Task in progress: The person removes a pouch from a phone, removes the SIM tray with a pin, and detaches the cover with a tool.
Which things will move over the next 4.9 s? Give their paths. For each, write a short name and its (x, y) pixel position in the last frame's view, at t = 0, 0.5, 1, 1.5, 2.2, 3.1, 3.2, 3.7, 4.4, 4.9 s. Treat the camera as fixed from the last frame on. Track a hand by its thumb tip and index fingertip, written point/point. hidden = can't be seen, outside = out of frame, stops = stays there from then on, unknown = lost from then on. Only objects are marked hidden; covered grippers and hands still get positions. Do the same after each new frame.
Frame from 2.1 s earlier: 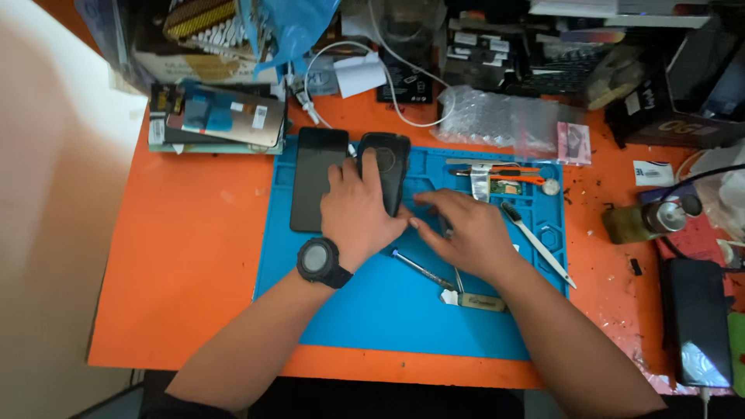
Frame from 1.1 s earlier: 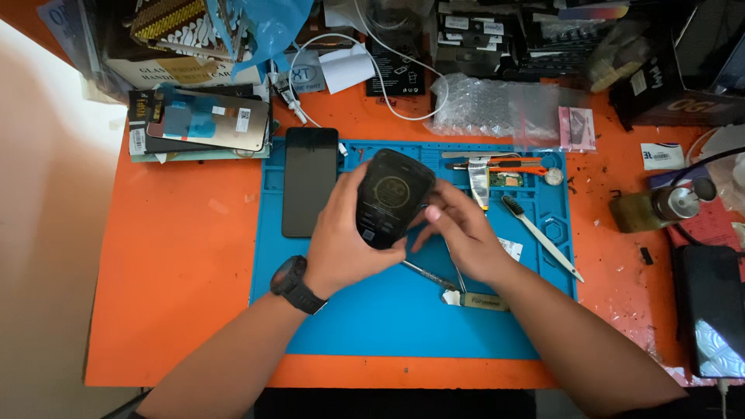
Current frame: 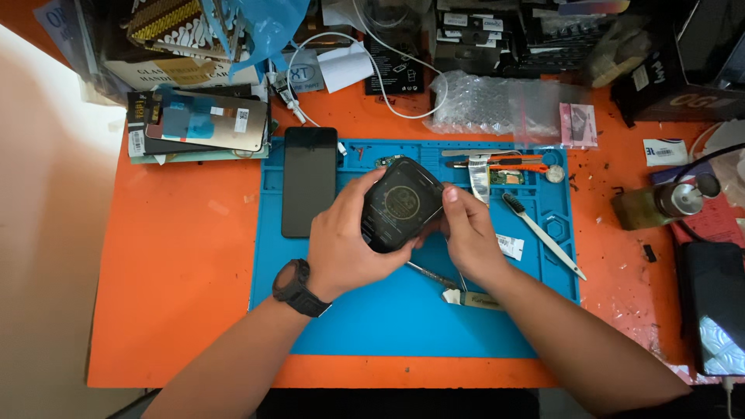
rose-gold phone with printed screen film: (398, 205) (369, 199) (365, 201) (361, 205) (350, 200) (378, 221) (383, 200) (377, 198) (354, 214) (351, 213)
black phone case: (400, 204) (388, 199) (388, 201) (386, 202) (366, 197) (379, 218) (383, 199) (376, 194) (357, 212) (353, 210)
left hand: (412, 239)/(385, 163) (407, 215)/(364, 166) (409, 228)/(366, 179) (412, 229)/(360, 178) (398, 227)/(350, 168) (410, 258)/(390, 176) (416, 241)/(359, 151) (328, 174)/(342, 181) (320, 172)/(329, 167) (305, 170)/(315, 161)
right hand: (453, 194)/(416, 199) (379, 265)/(380, 209) (381, 270)/(370, 236) (387, 264)/(362, 238) (392, 253)/(378, 223) (430, 194)/(406, 192) (451, 187)/(423, 181) (447, 198)/(421, 179) (399, 263)/(369, 234) (397, 270)/(360, 238)

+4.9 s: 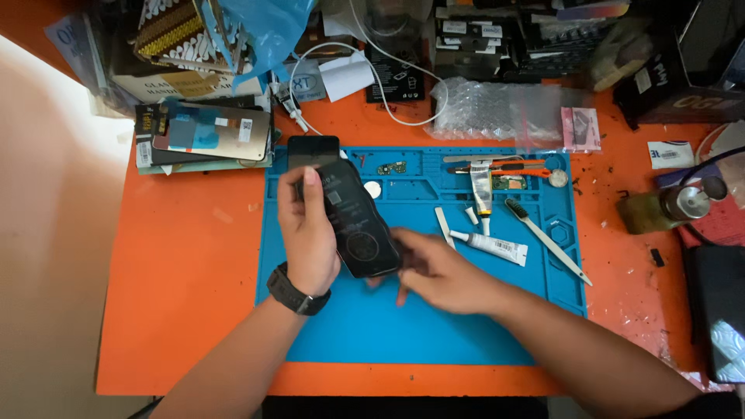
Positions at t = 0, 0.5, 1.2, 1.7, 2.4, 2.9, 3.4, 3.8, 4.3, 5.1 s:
rose-gold phone with printed screen film: (353, 220) (354, 221) (366, 201) (353, 213) (366, 228) (374, 215) (344, 210) (364, 215) (372, 208) (410, 219)
black phone case: (355, 218) (357, 219) (385, 196) (369, 201) (387, 245) (408, 201) (450, 174) (432, 184) (417, 196) (416, 187)
left hand: (307, 178)/(317, 169) (314, 178)/(320, 172) (408, 233)/(339, 156) (376, 229)/(362, 166) (370, 219)/(395, 203) (405, 247)/(381, 184) (363, 207)/(362, 157) (386, 225)/(364, 166) (363, 198)/(356, 167) (391, 228)/(382, 212)
right hand: (400, 276)/(362, 245) (399, 277)/(363, 254) (415, 256)/(386, 238) (410, 249)/(395, 213) (403, 253)/(373, 226) (415, 241)/(411, 183) (473, 179)/(467, 165) (450, 190)/(438, 160) (425, 205)/(449, 155) (423, 234)/(441, 212)

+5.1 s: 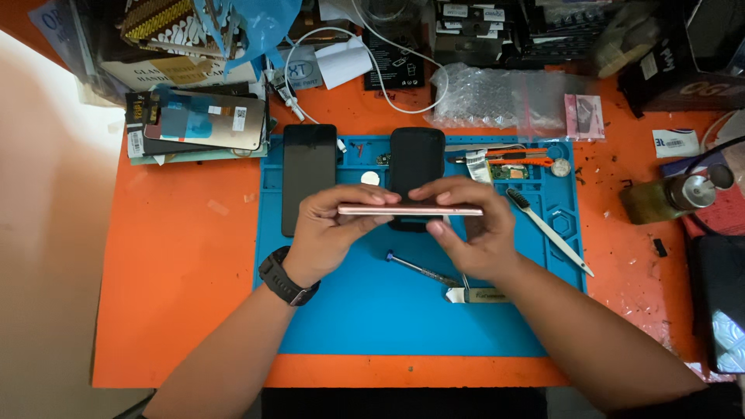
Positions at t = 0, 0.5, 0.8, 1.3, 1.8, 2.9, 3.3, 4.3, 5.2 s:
rose-gold phone with printed screen film: (410, 211) (410, 215) (410, 214) (392, 191) (383, 180) (360, 179) (352, 180) (356, 195) (368, 203)
small white cap with pin: hidden hidden hidden hidden hidden hidden (472, 204) (415, 222) (405, 234)
left hand: (390, 220)/(381, 203) (388, 222)/(382, 207) (389, 222)/(382, 206) (369, 193)/(346, 156) (372, 191)/(368, 166) (359, 180)/(358, 152) (353, 180)/(348, 156) (365, 197)/(366, 176) (381, 211)/(370, 172)
right hand: (424, 225)/(441, 203) (430, 221)/(434, 211) (431, 219)/(435, 209) (436, 195)/(428, 179) (408, 219)/(402, 189) (443, 201)/(423, 193) (469, 209)/(478, 199) (418, 229)/(409, 229) (404, 241)/(415, 230)

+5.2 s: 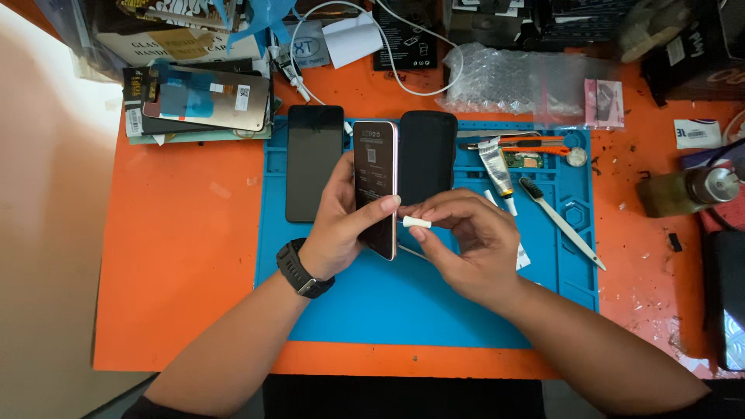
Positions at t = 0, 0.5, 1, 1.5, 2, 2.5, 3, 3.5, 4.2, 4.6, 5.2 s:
rose-gold phone with printed screen film: (376, 189) (376, 188) (377, 183) (372, 181) (358, 179) (356, 175) (358, 177) (359, 176) (352, 170) stops
small white cap with pin: (417, 222) (417, 221) (424, 209) (422, 209) (443, 205) (417, 219) (415, 218) (413, 220) (436, 190) (477, 202) (482, 197)
metal screwdriver with blue cap: (417, 254) (417, 254) (417, 254) (417, 254) (417, 254) (417, 254) (417, 254) (417, 254) (417, 254) (417, 254) (448, 244)
metal tweezers: (469, 236) (469, 236) (469, 236) (469, 236) (469, 236) (469, 236) (469, 236) (469, 236) (469, 236) (469, 236) (454, 230)
flat metal pry tool: (493, 286) (493, 286) (493, 286) (493, 286) (493, 286) (493, 286) (493, 286) (493, 286) (493, 286) (493, 286) (514, 302)
white glue tube: (520, 254) (520, 254) (520, 254) (520, 254) (520, 254) (520, 254) (520, 254) (520, 254) hidden hidden (498, 220)
left hand: (390, 197)/(379, 156) (393, 198)/(378, 155) (389, 182)/(375, 156) (382, 179)/(364, 155) (357, 166)/(367, 162) (359, 168)/(347, 144) (366, 170)/(350, 144) (368, 170)/(350, 143) (363, 167)/(341, 137) (366, 166)/(342, 136) (368, 162)/(347, 133)
right hand: (414, 229)/(425, 218) (414, 226)/(424, 217) (424, 215)/(423, 202) (419, 214)/(416, 201) (444, 201)/(434, 203) (411, 223)/(411, 213) (412, 222)/(408, 212) (406, 224)/(405, 214) (433, 197)/(436, 191) (475, 199)/(475, 198) (464, 258)/(461, 243)

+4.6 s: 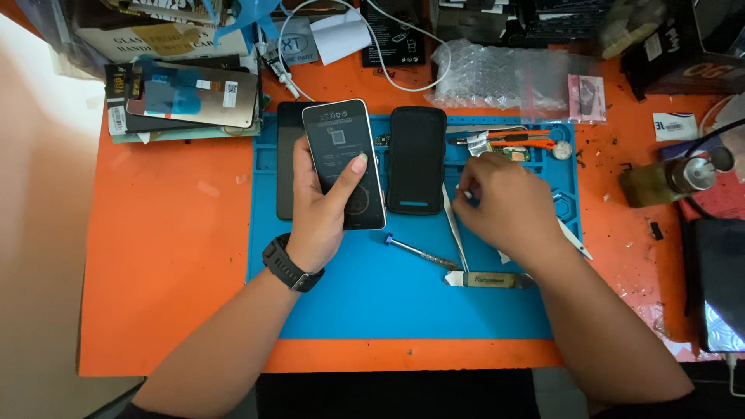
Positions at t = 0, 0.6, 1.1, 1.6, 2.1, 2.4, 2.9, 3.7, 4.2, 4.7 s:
rose-gold phone with printed screen film: (345, 165) (344, 162) (345, 165) (347, 165) (360, 169) (375, 176) (370, 177) (381, 186) (376, 183) (371, 180)
black phone case: (416, 161) (416, 161) (420, 156) (425, 148) stops
metal screwdriver with blue cap: (419, 253) (442, 235) (477, 221) (472, 211) stops
metal tweezers: (454, 227) (447, 221) (483, 214) (487, 209) stops
flat metal pry tool: (488, 279) (505, 290) (523, 301) (510, 279) (495, 251) (520, 248) stops
white glue tube: hidden (490, 210) (500, 207) (511, 205) stops
silver glue tube: (478, 144) (478, 144) (483, 163) stops
left hand: (358, 160)/(333, 132) (360, 156)/(338, 128) (360, 158)/(338, 129) (361, 165)/(340, 134) (370, 168)/(354, 137) (396, 178)/(373, 143) (385, 176)/(366, 146) (394, 189)/(376, 153) (388, 183)/(367, 147) (387, 178)/(364, 147)
right hand: (465, 192)/(466, 191) (456, 251)/(453, 236) (481, 225)/(487, 208) (511, 289)/(518, 269) (494, 255)/(493, 250) (480, 224)/(485, 207) (413, 216)/(412, 200) (415, 215)/(406, 219) (408, 220)/(408, 207) (414, 212)/(405, 203)

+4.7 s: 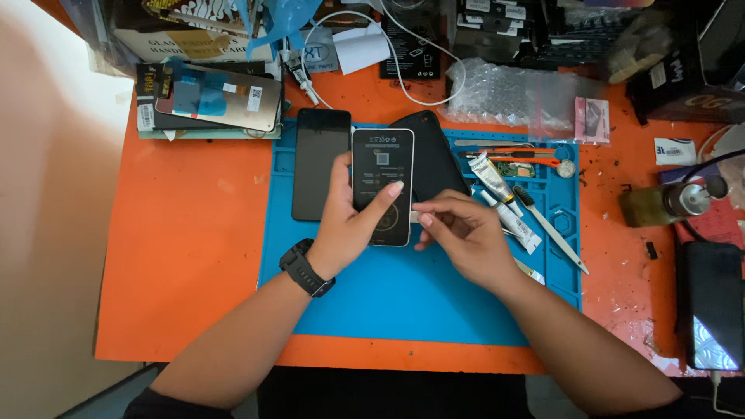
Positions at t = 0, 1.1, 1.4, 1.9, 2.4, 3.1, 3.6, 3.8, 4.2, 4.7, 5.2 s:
rose-gold phone with printed screen film: (382, 187) (365, 177) (381, 188) (386, 191) (384, 194) (388, 196) (392, 199) (389, 197) (370, 181) stops
SIM tray: (414, 216) (404, 241) hidden hidden hidden hidden hidden hidden (406, 240) stops
metal tweezers: (490, 222) (490, 222) (490, 222) (490, 222) (490, 222) (490, 222) (490, 222) (490, 222) (490, 222) (476, 223) (489, 200)
left hand: (397, 187)/(377, 156) (381, 178)/(359, 147) (399, 192)/(378, 158) (400, 195)/(380, 160) (400, 196)/(380, 164) (399, 194)/(388, 166) (401, 197)/(391, 167) (398, 194)/(390, 168) (382, 177)/(368, 154) stops
right hand: (420, 220)/(412, 210) (417, 237)/(413, 228) (412, 239)/(405, 234) (416, 240)/(410, 237) (417, 237)/(410, 240) (400, 262)/(409, 243) (397, 267)/(409, 249) (400, 265)/(410, 245) (481, 229)/(490, 215) (485, 239)/(492, 228) (504, 214)/(503, 205)

